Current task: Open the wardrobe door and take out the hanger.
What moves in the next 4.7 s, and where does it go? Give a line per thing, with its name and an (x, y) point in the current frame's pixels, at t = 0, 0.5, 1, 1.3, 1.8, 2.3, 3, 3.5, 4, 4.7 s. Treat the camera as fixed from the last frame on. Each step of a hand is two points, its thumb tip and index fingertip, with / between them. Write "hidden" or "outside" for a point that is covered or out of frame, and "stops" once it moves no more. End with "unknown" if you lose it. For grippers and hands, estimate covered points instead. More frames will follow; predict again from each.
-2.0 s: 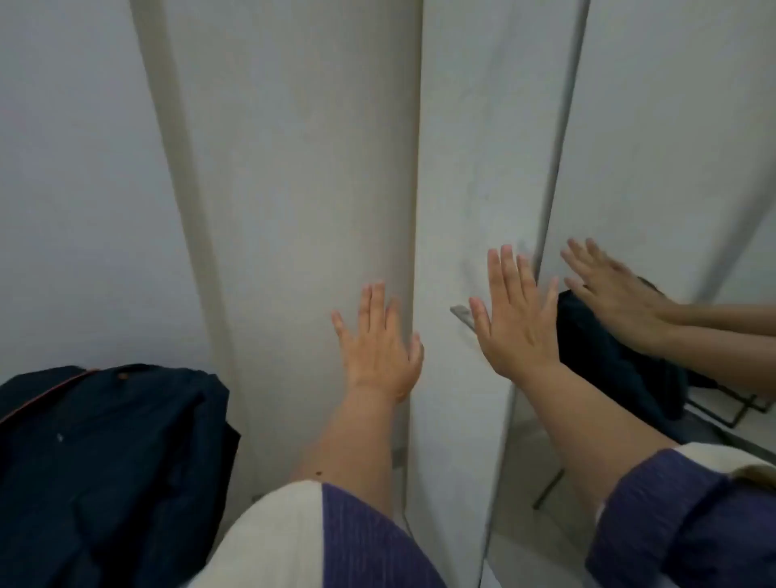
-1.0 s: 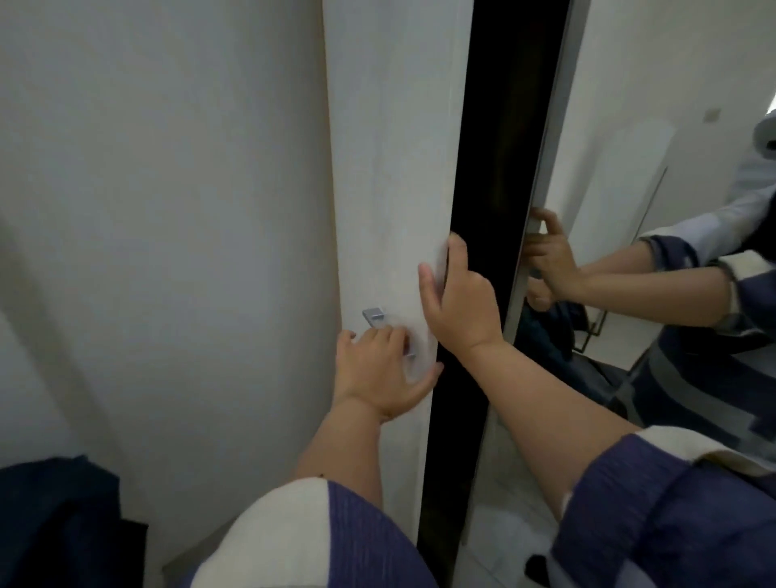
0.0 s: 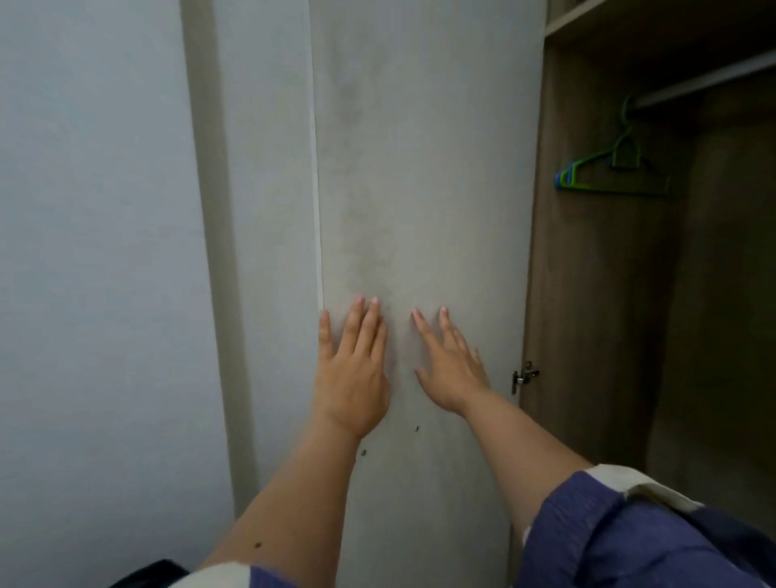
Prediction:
white wardrobe door: (424, 279) (410, 263) (416, 268) (512, 171) stops
blue plastic hanger: (609, 169) (609, 169) (609, 169) (609, 169) (609, 169) (605, 164) (616, 164) (634, 149) (614, 193) (567, 349)
green plastic hanger: (622, 169) (622, 169) (622, 169) (622, 169) (622, 169) (621, 167) (689, 138) outside outside outside
left hand: (378, 371)/(374, 323) (384, 338)/(376, 290) (392, 338)/(375, 292) (417, 301)/(408, 283) (547, 201)/(544, 185) (572, 180)/(570, 164) (594, 181)/(587, 175) (612, 150)/(608, 160) (594, 193)/(596, 199) (562, 366)/(555, 373)
right hand: (417, 365)/(416, 307) (428, 328)/(413, 287) (440, 324)/(412, 287) (483, 308)/(460, 283) (609, 215)/(598, 202) (597, 205)/(584, 185) (677, 139)/(681, 145) (761, 146)/(769, 153) (748, 166)/(769, 149) (555, 332)/(553, 339)

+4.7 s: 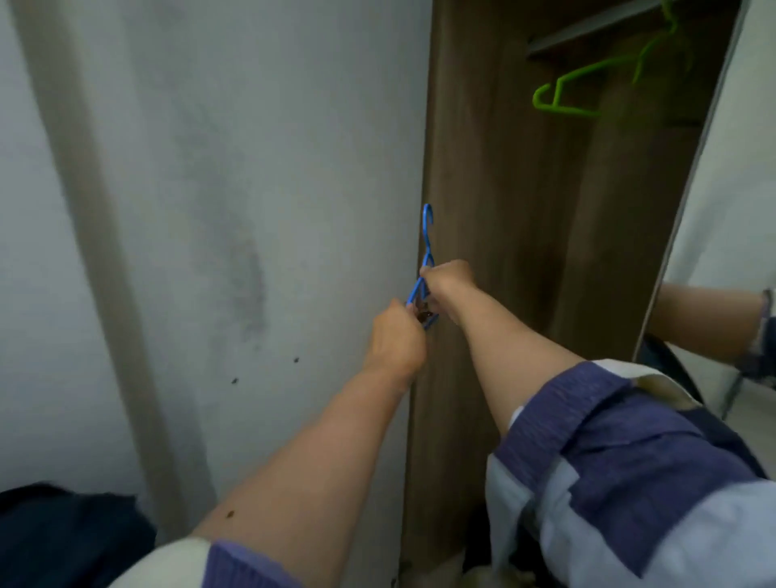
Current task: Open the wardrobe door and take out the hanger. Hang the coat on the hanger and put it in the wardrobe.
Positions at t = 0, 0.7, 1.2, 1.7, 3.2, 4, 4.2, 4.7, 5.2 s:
blue plastic hanger: (423, 289) (101, 587) outside outside outside outside outside outside outside
dark teal coat with orange zipper: (67, 537) (67, 537) (67, 537) (67, 537) outside outside outside outside outside
left hand: (406, 302)/(407, 311) outside outside outside outside outside unknown
right hand: (417, 273)/(420, 281) (161, 476)/(154, 483) outside outside outside outside outside outside outside

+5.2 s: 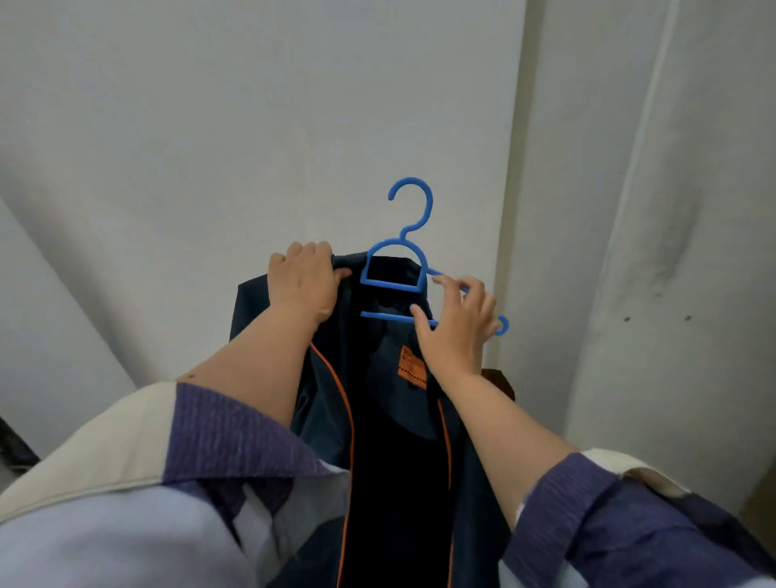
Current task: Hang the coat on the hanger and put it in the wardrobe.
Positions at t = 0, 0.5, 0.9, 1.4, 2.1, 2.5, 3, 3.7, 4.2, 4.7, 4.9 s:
blue plastic hanger: (393, 286) (390, 292) (358, 308) (400, 322) (738, 243) outside outside outside outside outside outside
dark teal coat with orange zipper: (388, 430) (382, 446) (385, 454) (439, 474) (694, 533) outside outside outside outside outside outside
left hand: (346, 261)/(323, 259) (336, 271)/(315, 277) (302, 288)/(281, 298) (332, 305)/(315, 322) (581, 197)/(547, 213) outside/(715, 267) (771, 340)/(696, 364) outside/(771, 287) outside (719, 216)/(695, 240) (678, 217)/(660, 244)
right hand: (417, 305)/(433, 285) (456, 417)/(471, 399) (535, 334)/(523, 344) (597, 172)/(581, 204) outside outside outside outside outside outside outside

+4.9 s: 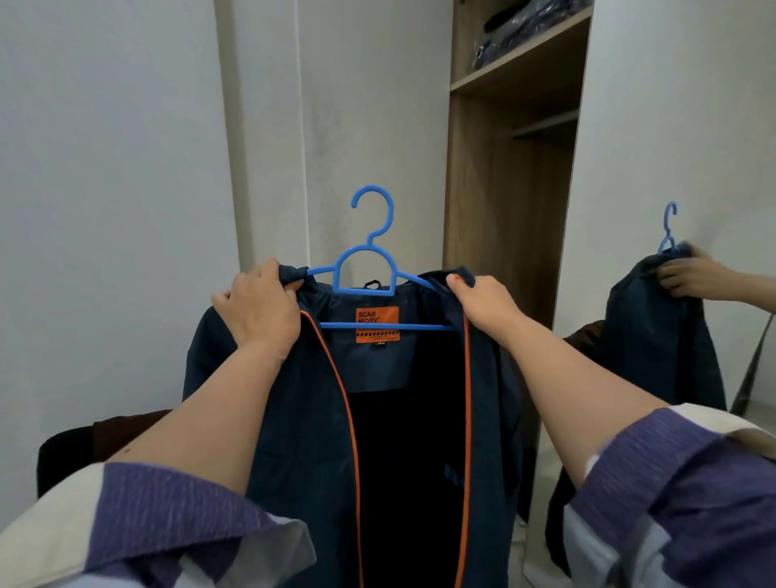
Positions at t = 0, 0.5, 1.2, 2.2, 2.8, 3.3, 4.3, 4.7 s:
blue plastic hanger: (365, 291) (353, 268) (357, 288) (466, 253) (495, 225) (514, 212) (536, 164) (544, 145)
dark teal coat with orange zipper: (376, 436) (373, 417) (362, 426) (486, 374) (506, 324) (549, 301) (548, 251) (547, 234)
left hand: (285, 272)/(280, 286) (269, 261)/(264, 269) (278, 275)/(272, 283) (417, 241)/(411, 248) (476, 215)/(469, 208) (529, 194)/(531, 199) unknown
right hand: (452, 274)/(452, 296) (455, 261)/(467, 253) (458, 268)/(431, 254) (525, 242)/(534, 237) (522, 219)/(530, 209) (528, 189)/(532, 189) (579, 161)/(586, 160) (584, 158)/(592, 158)

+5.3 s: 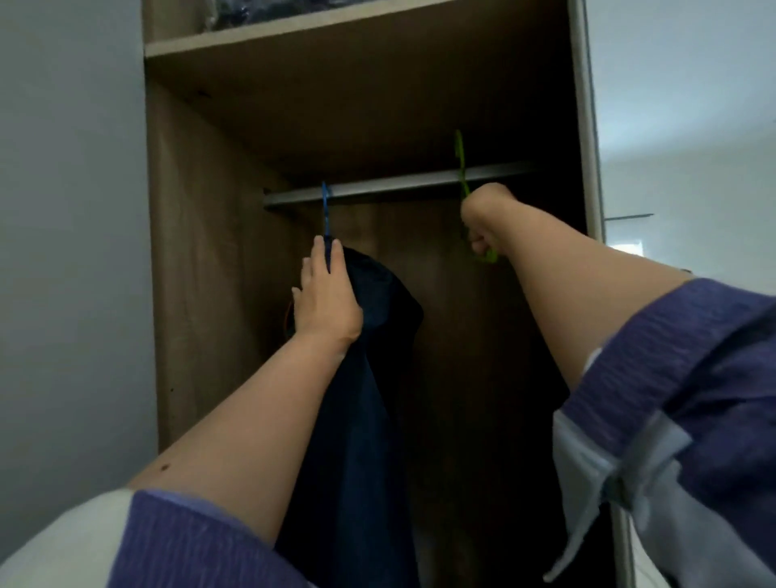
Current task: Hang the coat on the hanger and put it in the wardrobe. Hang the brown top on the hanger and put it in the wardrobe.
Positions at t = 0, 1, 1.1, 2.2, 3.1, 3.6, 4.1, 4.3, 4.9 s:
green plastic hanger: (473, 212) outside hidden hidden hidden hidden hidden hidden hidden
left hand: (342, 307)/(331, 237) outside outside unknown
right hand: (468, 215)/(466, 208) outside outside unknown

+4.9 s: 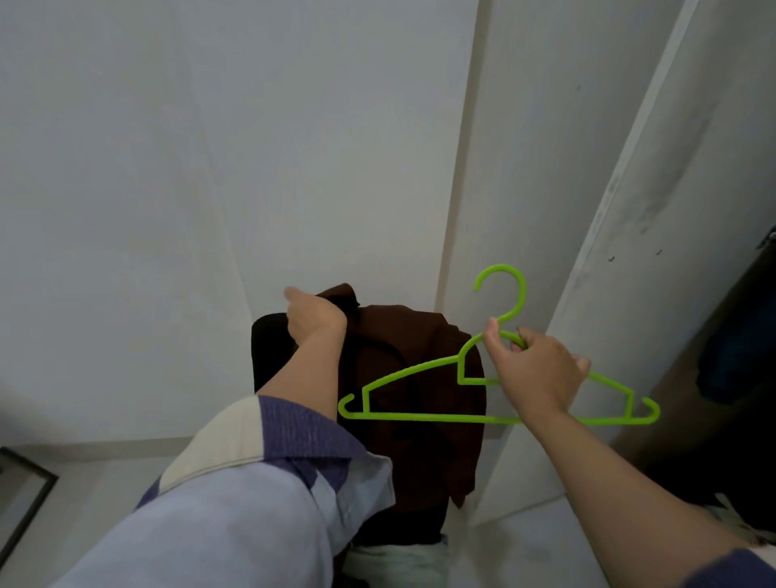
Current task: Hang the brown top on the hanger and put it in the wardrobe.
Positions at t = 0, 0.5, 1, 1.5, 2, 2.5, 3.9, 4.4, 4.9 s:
green plastic hanger: (493, 382) (498, 343) (514, 250) (489, 259) (445, 279) (381, 292) (286, 300) (322, 284) (371, 266)
brown top: (406, 394) (394, 415) (386, 479) outside outside (425, 558) (324, 523) (375, 468) (409, 461)
left hand: (310, 303)/(300, 296) (306, 281)/(302, 295) (297, 229)/(284, 283) (259, 246)/(247, 275) (275, 262)/(263, 265) (323, 243)/(293, 243) (238, 288)/(219, 341) (283, 281)/(267, 325) (333, 258)/(317, 304)
right hand: (495, 318)/(519, 364) (508, 280)/(527, 326) (537, 157)/(539, 213) (516, 170)/(513, 225) (450, 190)/(468, 252) (367, 204)/(390, 267) (327, 310)/(359, 313) (423, 305)/(411, 275) (502, 274)/(496, 270)

